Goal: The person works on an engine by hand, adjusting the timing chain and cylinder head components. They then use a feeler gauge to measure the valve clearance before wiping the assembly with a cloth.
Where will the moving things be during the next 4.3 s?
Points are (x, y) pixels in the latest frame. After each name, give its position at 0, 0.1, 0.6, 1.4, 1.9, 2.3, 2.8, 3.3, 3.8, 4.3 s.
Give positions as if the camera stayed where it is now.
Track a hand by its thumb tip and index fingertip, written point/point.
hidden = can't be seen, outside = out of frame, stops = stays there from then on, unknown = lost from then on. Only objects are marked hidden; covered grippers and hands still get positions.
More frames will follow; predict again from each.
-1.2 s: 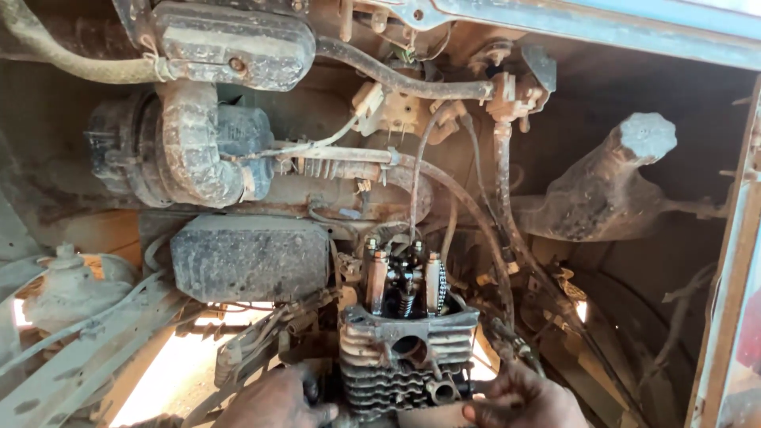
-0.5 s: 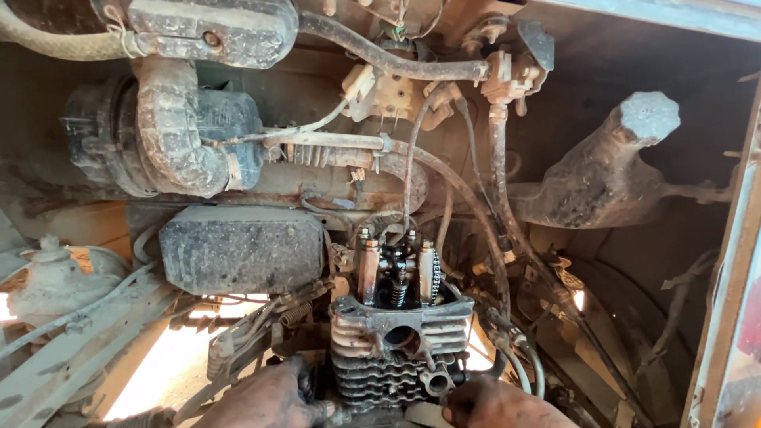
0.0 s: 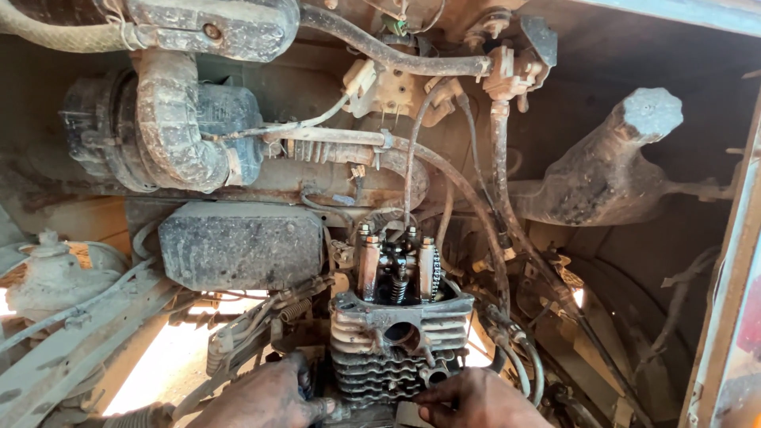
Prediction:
left hand: (327, 405)/(297, 370) (327, 404)/(297, 369) (334, 407)/(292, 359) (329, 411)/(284, 358) (325, 408)/(287, 355) (329, 410)/(286, 356) (324, 409)/(288, 354) (329, 411)/(290, 357) (314, 414)/(288, 353) (328, 412)/(288, 354)
right hand: (429, 410)/(424, 405) (428, 411)/(427, 405) (428, 408)/(421, 402) (415, 411)/(422, 411) (423, 408)/(425, 405) (409, 414)/(415, 408) (415, 401)/(441, 399) (412, 406)/(435, 415) (409, 422)/(413, 424) (412, 407)/(430, 410)

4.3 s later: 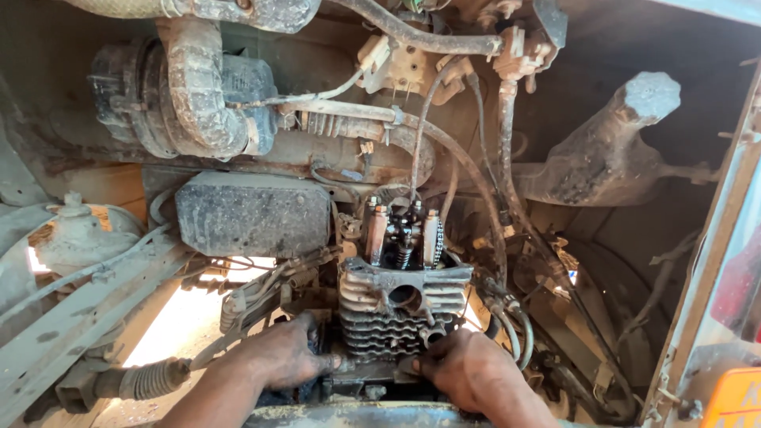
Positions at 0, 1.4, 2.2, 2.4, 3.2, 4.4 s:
small flat grey strip: (408, 366) (408, 369) (406, 374) (418, 372) (408, 374) (325, 277)
left hand: (339, 369)/(300, 317) (337, 368)/(298, 318) (338, 374)/(300, 320) (336, 373)/(301, 321) (336, 372)/(296, 321) (307, 284)/(339, 285)
right hand: (417, 367)/(433, 372) (422, 370)/(431, 369) (419, 377)/(428, 377) (427, 373)/(442, 376) (419, 368)/(452, 351) (334, 311)/(343, 298)

